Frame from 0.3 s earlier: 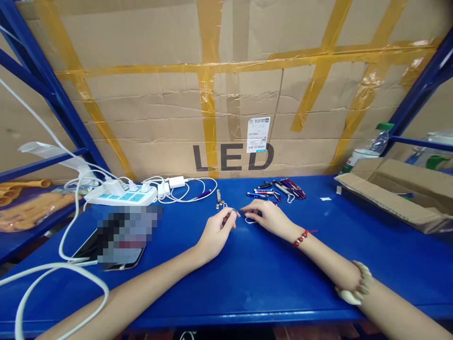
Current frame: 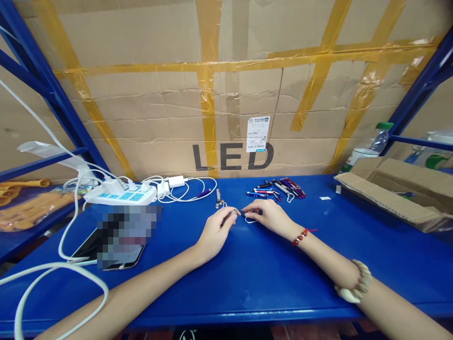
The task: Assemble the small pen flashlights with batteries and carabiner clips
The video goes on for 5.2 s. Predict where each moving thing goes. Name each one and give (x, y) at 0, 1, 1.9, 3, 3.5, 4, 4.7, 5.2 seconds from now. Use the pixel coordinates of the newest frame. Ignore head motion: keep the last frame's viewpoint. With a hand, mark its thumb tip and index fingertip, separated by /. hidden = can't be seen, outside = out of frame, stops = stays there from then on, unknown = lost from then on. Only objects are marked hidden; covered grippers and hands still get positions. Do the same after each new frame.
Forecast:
silver pen flashlight body: (226, 218) (228, 218) (232, 223) (234, 221) (236, 226) (233, 223) (230, 219) (231, 217)
small dark flashlight end cap: (241, 212) (240, 211) (239, 220) (242, 217) (244, 224) (240, 220) (239, 216) (239, 213)
left hand: (236, 213)/(241, 217) (236, 214)/(242, 217) (238, 225)/(239, 227) (240, 222)/(244, 216) (239, 225)/(245, 231) (237, 222)/(244, 221) (237, 219)/(245, 214) (235, 216)/(241, 219)
right hand: (245, 214)/(241, 212) (240, 213)/(238, 211) (237, 223)/(244, 226) (243, 220)/(243, 219) (243, 227)/(245, 229) (238, 222)/(247, 226) (237, 215)/(247, 220) (238, 217)/(237, 211)

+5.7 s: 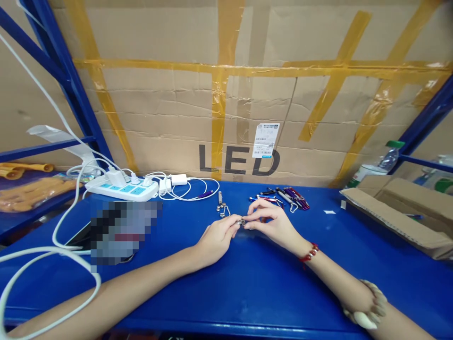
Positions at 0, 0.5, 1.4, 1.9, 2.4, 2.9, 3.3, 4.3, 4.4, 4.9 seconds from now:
small dark flashlight end cap: (243, 223) (244, 232) (243, 222) (241, 222) (239, 219) (237, 218) (243, 211) (243, 215) (243, 215) (243, 219)
left hand: (237, 222)/(242, 231) (239, 233)/(240, 237) (242, 227)/(249, 220) (239, 223)/(245, 227) (239, 220)/(245, 221) (238, 219)/(241, 215) (238, 219)/(241, 220) (237, 219)/(243, 219) (238, 219)/(243, 219) (243, 228)/(244, 217)
right hand: (243, 225)/(242, 221) (245, 231)/(248, 239) (241, 223)/(251, 229) (243, 223)/(242, 218) (240, 226)/(240, 218) (239, 226)/(238, 217) (244, 213)/(240, 208) (243, 212)/(242, 213) (244, 211)/(242, 213) (241, 215)/(240, 213)

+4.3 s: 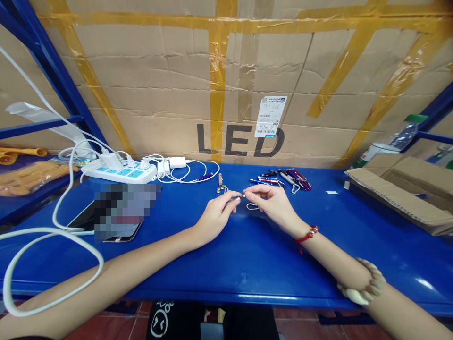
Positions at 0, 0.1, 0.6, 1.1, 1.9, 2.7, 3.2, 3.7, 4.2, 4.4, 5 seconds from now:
silver pen flashlight body: (231, 200) (231, 201) (233, 204) (232, 202) (236, 210) (232, 206) (229, 202) (233, 204) stops
small dark flashlight end cap: (243, 195) (244, 195) (243, 200) (242, 199) (245, 209) (242, 202) (240, 197) (244, 200) (246, 196) (246, 198) (242, 199)
left hand: (238, 199)/(243, 200) (238, 200)/(244, 200) (243, 208)/(245, 198) (240, 203)/(245, 199) (240, 210)/(247, 213) (240, 207)/(248, 199) (238, 200)/(243, 199) stops
right hand: (244, 193)/(243, 194) (245, 191)/(242, 194) (241, 196)/(240, 194) (241, 202)/(240, 198) (243, 212)/(249, 215) (240, 202)/(250, 208) (249, 199)/(245, 192) (245, 201)/(244, 201) (249, 193)/(249, 195) (247, 196)/(247, 197) (241, 201)/(243, 200)

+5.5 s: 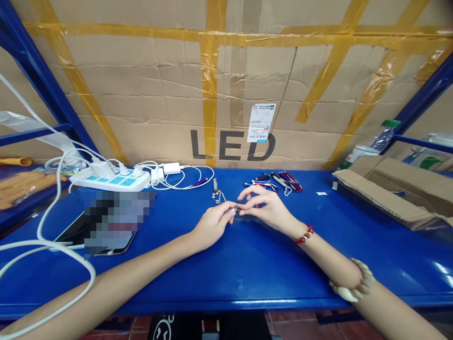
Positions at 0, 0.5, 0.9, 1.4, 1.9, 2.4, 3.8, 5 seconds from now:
silver pen flashlight body: (229, 211) (234, 217) (230, 214) (227, 213) (220, 203) (228, 210) (232, 211) (233, 210)
left hand: (234, 210)/(241, 213) (234, 218)/(236, 221) (235, 214)/(235, 217) (236, 212)/(244, 208) (228, 201)/(231, 202) (238, 211)/(240, 210) stops
right hand: (238, 212)/(239, 214) (240, 215)/(241, 222) (234, 213)/(243, 217) (233, 207)/(245, 214) (275, 166)/(269, 176) (307, 154)/(295, 159) (241, 213)/(240, 210) (240, 213)/(244, 213)

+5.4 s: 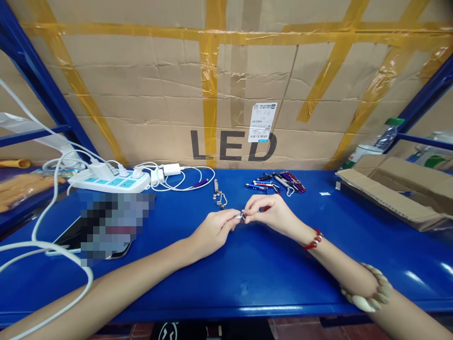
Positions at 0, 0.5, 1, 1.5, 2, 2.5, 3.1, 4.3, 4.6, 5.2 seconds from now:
silver pen flashlight body: (236, 217) (235, 217) (213, 200) (217, 207) (218, 207) (218, 208) (217, 208) (219, 209) (219, 209) (220, 206)
small dark flashlight end cap: (243, 216) (241, 216) (236, 206) hidden hidden hidden (239, 203) (233, 208) (236, 206) (231, 209)
left hand: (237, 217)/(240, 230) (238, 218)/(246, 218) (222, 197)/(219, 196) (231, 200)/(228, 210) (229, 202)/(237, 198) (234, 202)/(238, 205) (233, 204)/(238, 203) (233, 200)/(230, 214) (234, 203)/(230, 214) (229, 199)/(229, 206)
right hand: (242, 221)/(246, 222) (238, 219)/(251, 223) (237, 206)/(240, 208) (227, 223)/(224, 222) (229, 218)/(226, 213) (229, 219)/(228, 217) (239, 206)/(236, 201) (236, 211)/(248, 213) (234, 208)/(237, 207) (241, 197)/(235, 193)

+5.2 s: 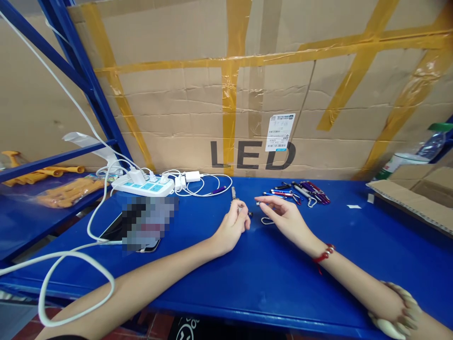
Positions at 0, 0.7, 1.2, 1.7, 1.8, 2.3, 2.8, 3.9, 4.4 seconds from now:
silver pen flashlight body: (239, 212) (247, 215) (246, 217) (254, 224) (255, 226) (252, 224) (247, 219) (244, 212) (247, 216)
small dark flashlight end cap: (250, 215) (256, 209) (257, 211) (261, 225) (262, 226) (260, 223) (257, 218) (254, 213) (254, 220)
left hand: (248, 205)/(247, 212) (254, 216)/(258, 215) (254, 216)/(260, 218) (257, 225)/(260, 229) (257, 226)/(257, 231) (256, 226)/(256, 229) (254, 221)/(253, 223) (251, 213)/(257, 213) (249, 217)/(252, 224)
right hand: (260, 205)/(253, 200) (258, 210)/(255, 208) (258, 215)/(256, 216) (262, 225)/(263, 229) (262, 226)/(263, 230) (258, 225)/(267, 229) (256, 219)/(256, 221) (257, 218)/(249, 210) (252, 224)/(250, 218)

